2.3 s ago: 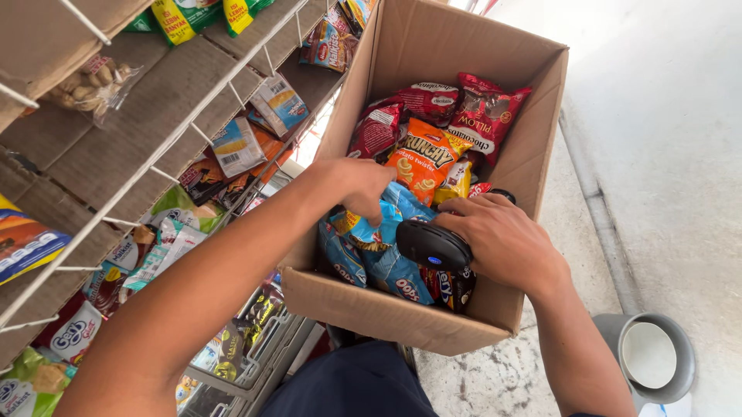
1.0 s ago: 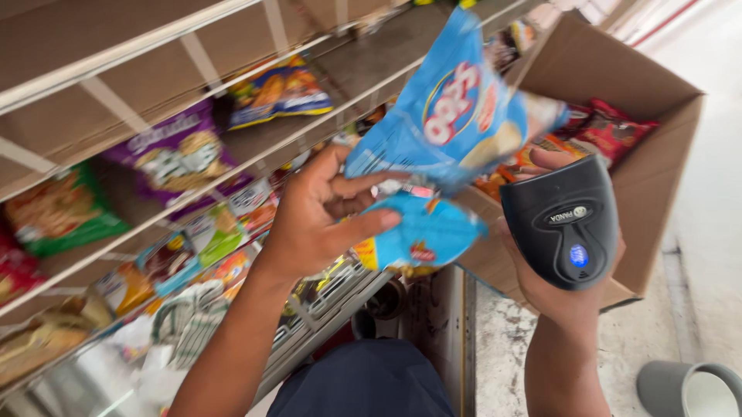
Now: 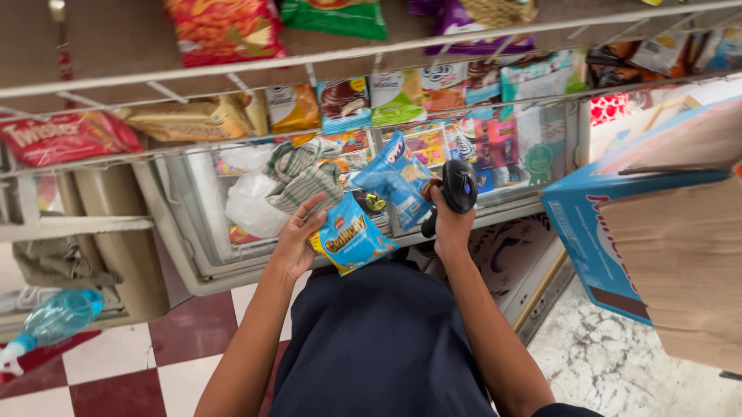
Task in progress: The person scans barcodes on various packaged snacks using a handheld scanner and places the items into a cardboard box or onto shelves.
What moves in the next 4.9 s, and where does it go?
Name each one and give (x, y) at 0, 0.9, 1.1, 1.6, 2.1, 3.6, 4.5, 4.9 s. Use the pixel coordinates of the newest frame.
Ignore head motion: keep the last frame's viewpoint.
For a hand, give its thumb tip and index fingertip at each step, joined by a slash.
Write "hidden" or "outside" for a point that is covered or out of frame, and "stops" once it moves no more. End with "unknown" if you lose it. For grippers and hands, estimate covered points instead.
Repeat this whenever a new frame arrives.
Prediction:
black handheld barcode scanner: (458, 188) (383, 209) (373, 215) (323, 218) (311, 213) (308, 199) (294, 211) (282, 213)
blue Crunchy corn snack bag: (351, 236) (335, 219) (316, 232) (279, 241) (276, 254) (268, 248) (268, 256) (265, 260)
blue Oops cassava chips bag: (397, 180) (347, 174) stops
left hand: (322, 215)/(324, 196) (314, 219)/(310, 205) (307, 238)/(305, 224) (253, 275)/(258, 255) (259, 255)/(260, 231) (248, 226)/(250, 230) (247, 244)/(249, 236) (251, 237)/(251, 234)
right hand: (433, 189)/(435, 187) (352, 223)/(362, 201) (342, 234)/(351, 211) (310, 228)/(306, 223) (286, 246)/(292, 219) (278, 225)/(289, 207) (275, 233)/(283, 227) (262, 238)/(276, 232)

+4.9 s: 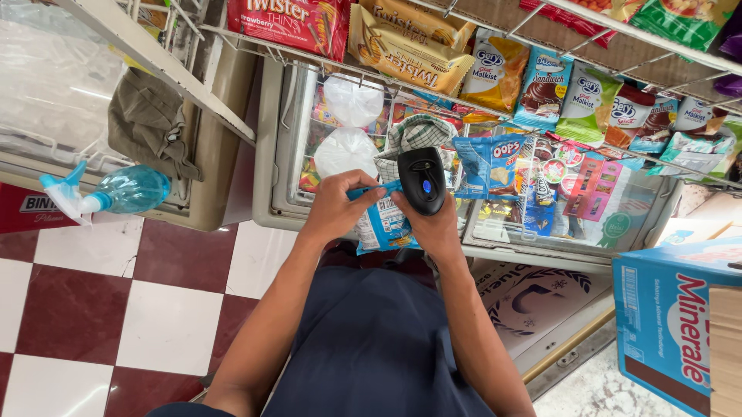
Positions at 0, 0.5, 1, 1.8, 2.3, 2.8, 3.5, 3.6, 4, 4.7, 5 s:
black handheld barcode scanner: (422, 181) (407, 201) (393, 217) (488, 201) (626, 226) outside hidden hidden hidden hidden hidden
blue Crunchy corn snack bag: (384, 219) (365, 186) (372, 181) (437, 201) (561, 209) outside hidden hidden hidden hidden hidden
left hand: (382, 191)/(377, 189) (351, 167)/(350, 170) (354, 171)/(353, 174) (434, 239)/(425, 215) (546, 240)/(539, 172) outside unknown
right hand: (394, 197)/(403, 196) (392, 216)/(406, 198) (379, 232)/(392, 211) (446, 217)/(461, 203) (561, 228)/(601, 192) outside unknown

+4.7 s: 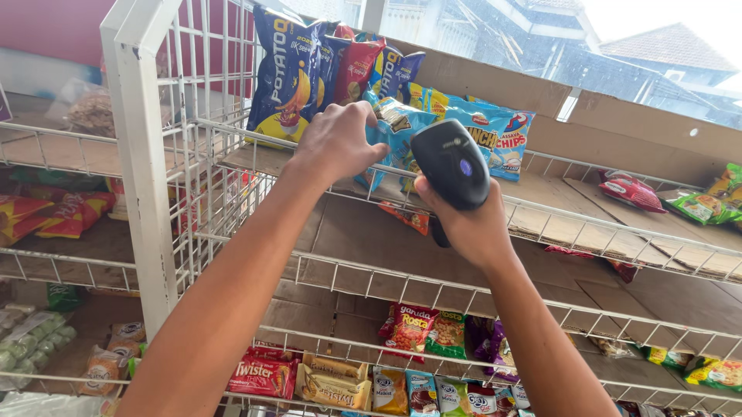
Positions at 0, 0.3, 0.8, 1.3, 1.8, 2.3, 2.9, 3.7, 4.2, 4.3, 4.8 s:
black handheld barcode scanner: (450, 164) (441, 180) (473, 305) outside outside outside outside outside outside outside outside
left hand: (387, 151)/(370, 118) (383, 142)/(375, 135) (402, 274)/(399, 269) outside outside outside outside outside outside stops
right hand: (419, 184)/(424, 172) (417, 198)/(429, 184) (419, 297)/(426, 280) outside outside outside outside outside outside outside outside

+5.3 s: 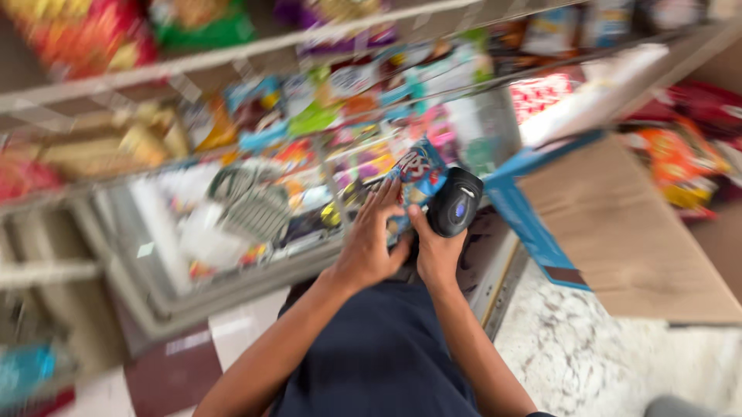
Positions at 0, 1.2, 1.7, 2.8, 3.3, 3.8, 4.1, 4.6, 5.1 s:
black handheld barcode scanner: (454, 202) hidden hidden hidden hidden hidden outside outside (739, 248)

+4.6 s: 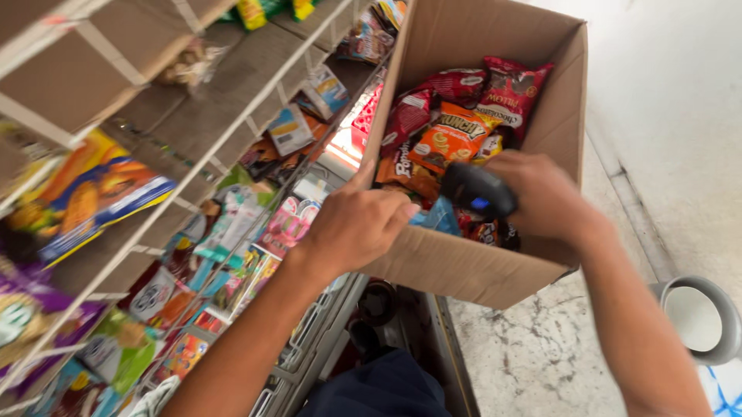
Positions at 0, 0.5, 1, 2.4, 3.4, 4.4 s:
black handheld barcode scanner: (478, 191) (474, 197) (477, 193) (478, 184) (320, 323) (268, 340)
orange Crunchy potato twists bag: (453, 138) (453, 138) (465, 138) (448, 53) (239, 362) outside
red Chocolatos snack bag: (406, 118) (406, 118) (417, 104) (436, 164) (323, 365) (238, 339)
left hand: (415, 208)/(400, 208) (428, 165)/(427, 135) (439, 123)/(443, 124) (410, 111)/(414, 94) outside/(236, 408) outside
right hand: (510, 212)/(486, 182) (508, 207)/(474, 179) (508, 204)/(474, 174) (495, 208)/(463, 153) (313, 351)/(312, 331) (255, 358)/(261, 348)

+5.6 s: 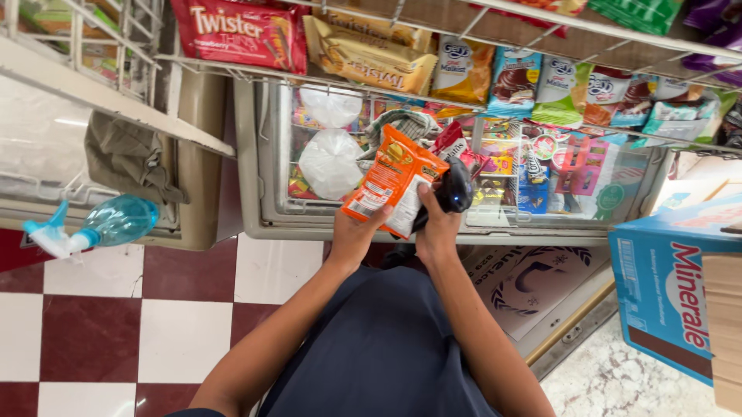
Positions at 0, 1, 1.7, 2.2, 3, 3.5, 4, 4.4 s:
black handheld barcode scanner: (454, 185) (422, 183) (412, 189) (388, 214) (384, 207) (421, 184) (437, 172) (488, 160)
orange Crunchy potato twists bag: (394, 182) (365, 192) (344, 185) (314, 165) (324, 168) (372, 183) (373, 198) (409, 184)
left hand: (389, 208)/(385, 191) (353, 210)/(365, 192) (354, 231)/(345, 189) (335, 211)/(318, 175) (338, 216)/(334, 185) (346, 227)/(325, 210) (360, 217)/(337, 170) (394, 209)/(376, 147)
right hand: (422, 187)/(436, 179) (389, 208)/(406, 191) (384, 202)/(394, 203) (366, 232)/(375, 230) (356, 225)/(366, 219) (386, 200)/(391, 173) (396, 193)/(414, 169) (441, 177)/(461, 158)

